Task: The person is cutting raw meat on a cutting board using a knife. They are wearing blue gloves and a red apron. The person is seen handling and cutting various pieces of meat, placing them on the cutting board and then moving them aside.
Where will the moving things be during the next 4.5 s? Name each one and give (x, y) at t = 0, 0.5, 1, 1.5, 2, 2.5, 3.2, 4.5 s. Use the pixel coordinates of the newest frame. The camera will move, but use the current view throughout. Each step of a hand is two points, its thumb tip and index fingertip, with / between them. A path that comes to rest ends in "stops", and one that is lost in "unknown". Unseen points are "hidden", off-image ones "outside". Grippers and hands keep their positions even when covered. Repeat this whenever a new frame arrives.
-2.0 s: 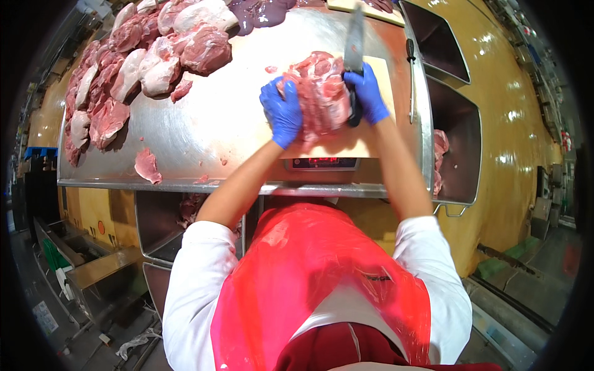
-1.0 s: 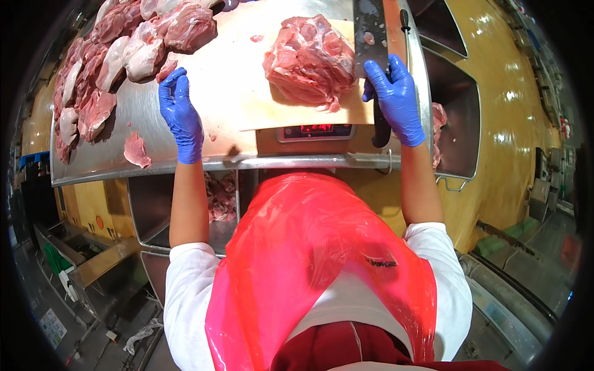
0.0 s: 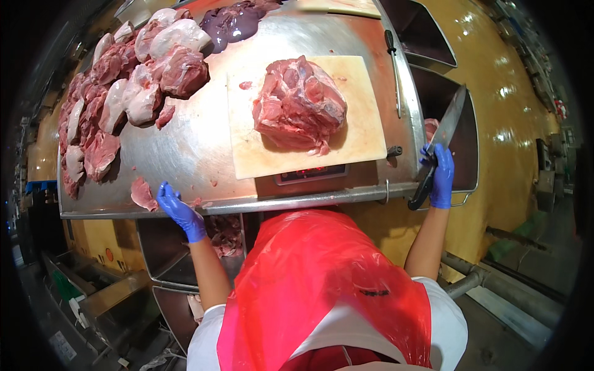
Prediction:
large black-handled knife: (439, 144) (434, 139) (448, 154) (445, 140) (432, 145) (344, 113) (358, 106) (305, 119)
large red pork cut: (299, 105) (299, 105) (299, 105) (299, 105) (299, 105) (297, 106) (308, 119) (312, 100)
left hand: (167, 184)/(163, 178) (261, 173)/(258, 169) (309, 150)/(304, 148) (329, 150)/(322, 142) (293, 138)/(278, 120) (283, 70)/(285, 69) (302, 146)/(287, 100) (239, 188)/(240, 183)
right hand: (435, 140)/(429, 135) (433, 145)/(427, 144) (446, 160)/(442, 160) (443, 149)/(439, 147) (433, 153)/(428, 152) (338, 119)/(333, 116) (356, 112)/(349, 114) (319, 140)/(313, 112)

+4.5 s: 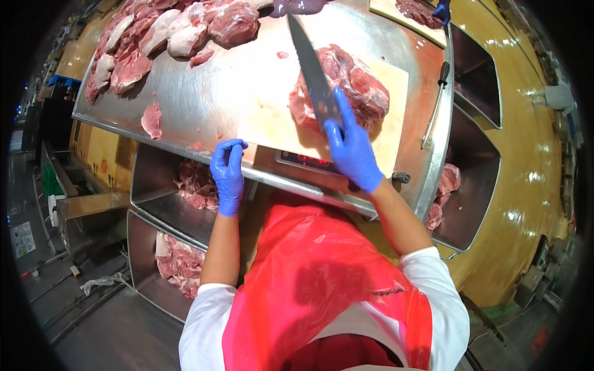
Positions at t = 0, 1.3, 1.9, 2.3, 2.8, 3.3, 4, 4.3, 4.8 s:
large black-handled knife: (325, 107) (341, 166) (431, 120) (420, 160) (370, 129) (352, 95) (412, 159) (355, 117) (387, 117)
large red pork cut: (342, 91) (342, 91) (342, 91) (339, 101) (303, 110) (304, 113) (297, 104) stops
left hand: (236, 146)/(240, 142) (292, 130)/(284, 130) (224, 176)/(218, 156) (375, 99)/(369, 81) (338, 86)/(336, 74) (337, 95)/(337, 85) (359, 105)/(357, 106) (389, 27)/(393, 26) (255, 78)/(247, 56)
right hand: (329, 132)/(335, 103) (359, 195)/(351, 160) (424, 124)/(427, 114) (411, 168)/(424, 155) (364, 157)/(385, 133) (353, 122)/(366, 96) (406, 170)/(415, 150) (364, 129)/(359, 106) (384, 115)/(398, 102)

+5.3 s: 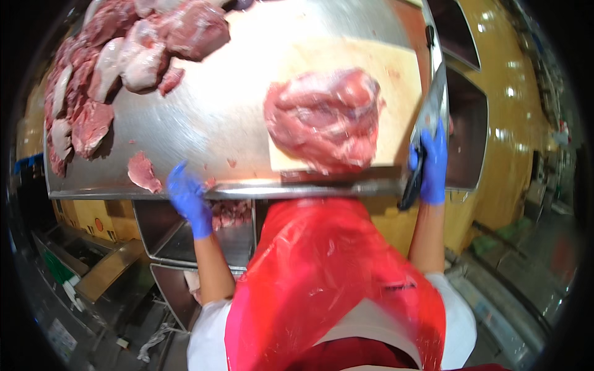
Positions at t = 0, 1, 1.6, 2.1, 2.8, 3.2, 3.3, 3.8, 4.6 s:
large black-handled knife: (425, 128) (494, 160) (383, 133) (336, 100) (338, 98) (325, 90) (329, 90) (349, 83) (353, 58)
large red pork cut: (324, 119) (480, 159) hidden hidden hidden hidden hidden hidden hidden
large pork cut with white membrane: (144, 58) (144, 58) (144, 58) (148, 55) (165, 76) (167, 97) (171, 105) (153, 53) (352, 116)
left hand: (190, 169)/(191, 161) (476, 146)/(475, 121) (201, 145)/(184, 142) (146, 54)/(134, 50) (145, 82)/(144, 81) (151, 105)/(147, 100) (140, 105)/(133, 100) (138, 52)/(137, 25) (324, 167)/(320, 148)
right hand: (422, 130)/(429, 114) (490, 164)/(487, 158) (390, 150)/(388, 150) (339, 121)/(342, 126) (335, 116)/(334, 122) (330, 108)/(329, 111) (328, 108)/(326, 111) (345, 88)/(332, 87) (366, 83)/(367, 70)

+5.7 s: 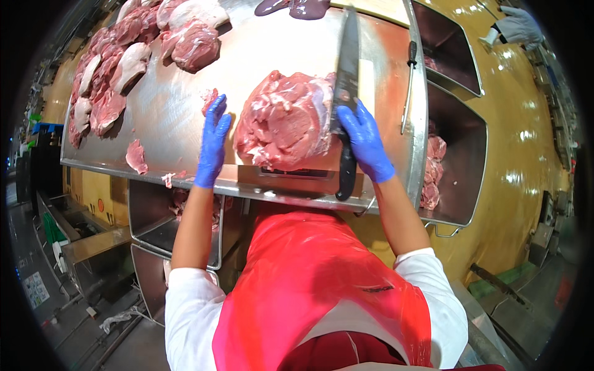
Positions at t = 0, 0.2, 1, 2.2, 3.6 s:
large black-handled knife: (344, 102) (297, 79) (399, 74) (369, 124) (333, 93)
large pork cut with white membrane: (286, 121) (292, 117) (308, 117) (299, 115) (291, 113)
left hand: (237, 120)/(233, 103) (261, 115)/(256, 100) (305, 116)/(305, 93) (282, 104)/(275, 81) (290, 123)/(289, 103)
right hand: (340, 107)/(334, 96) (300, 92)/(300, 83) (395, 73)/(380, 68) (369, 124)/(363, 123) (330, 97)/(326, 92)

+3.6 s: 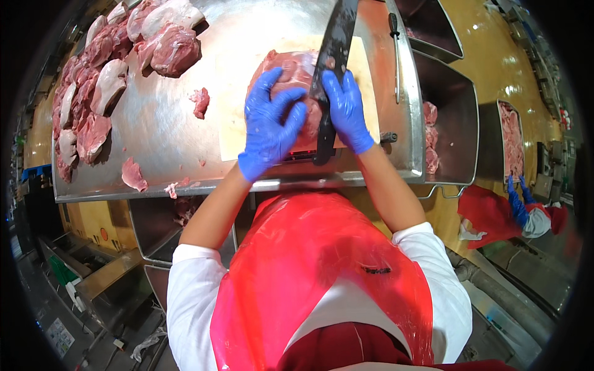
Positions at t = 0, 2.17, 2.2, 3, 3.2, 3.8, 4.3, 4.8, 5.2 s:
large black-handled knife: (329, 72) (279, 125) (280, 135) (314, 165) (372, 133) (374, 112) (380, 113) (377, 76) (336, 71)
small oblong meat scrap: (200, 103) (200, 103) (200, 103) (200, 103) (200, 103) (200, 103) (171, 187) hidden hidden
thin strip of meat trimming: hidden (251, 125) (251, 126) (127, 210) hidden hidden hidden hidden hidden
left hand: (293, 108)/(289, 88) (254, 128)/(250, 128) (254, 129)/(250, 129) (141, 215)/(137, 217) (186, 197)/(171, 192) (190, 116)/(182, 107) (186, 196)/(183, 186) (344, 102)/(337, 74) (331, 101)/(318, 70)
right hand: (328, 77)/(322, 72) (295, 158)/(294, 123) (298, 166)/(296, 129) (337, 189)/(331, 145) (371, 154)/(379, 115) (361, 137)/(386, 106) (369, 130)/(381, 114) (377, 84)/(378, 83) (357, 85)/(346, 66)

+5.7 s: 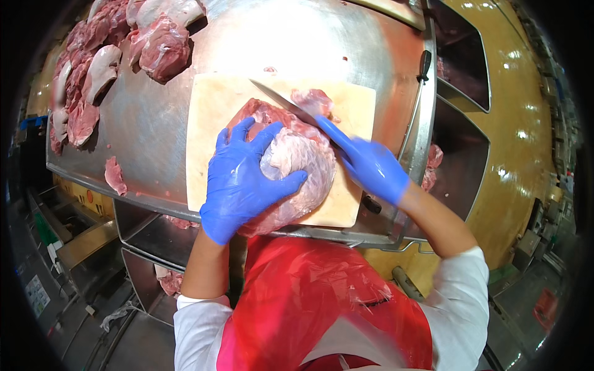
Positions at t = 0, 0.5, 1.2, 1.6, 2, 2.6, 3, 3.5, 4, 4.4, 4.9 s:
large black-handled knife: (311, 121) (310, 112) (376, 171) (404, 172) (424, 182) (433, 229) (406, 190) (327, 174) (295, 108) (319, 122) (350, 230)
large pork cut with white membrane: (280, 167) (268, 167) (275, 176) (271, 179) (271, 179) (271, 179) (271, 179) (264, 162) (261, 171) (259, 165) (250, 146)
small rounded meat chunk: (314, 103) (314, 103) (314, 103) (253, 46) hidden hidden hidden hidden hidden hidden hidden
left hand: (295, 177)/(271, 129) (293, 178)/(269, 135) (286, 156)/(268, 108) (255, 62)/(255, 49) (158, 196)/(125, 179) (332, 132)/(328, 118) (182, 227)/(159, 213) (243, 147)/(237, 114) (282, 172)/(278, 138) (280, 168)/(276, 134) (238, 153)/(261, 125)
right hand: (344, 157)/(324, 122) (365, 123)/(325, 108) (392, 197)/(390, 159) (413, 183)/(413, 139) (426, 184)/(437, 152) (431, 239)/(451, 215) (400, 192)/(395, 184) (317, 179)/(313, 180) (325, 138)/(322, 121) (337, 149)/(343, 138) (354, 244)/(354, 234)

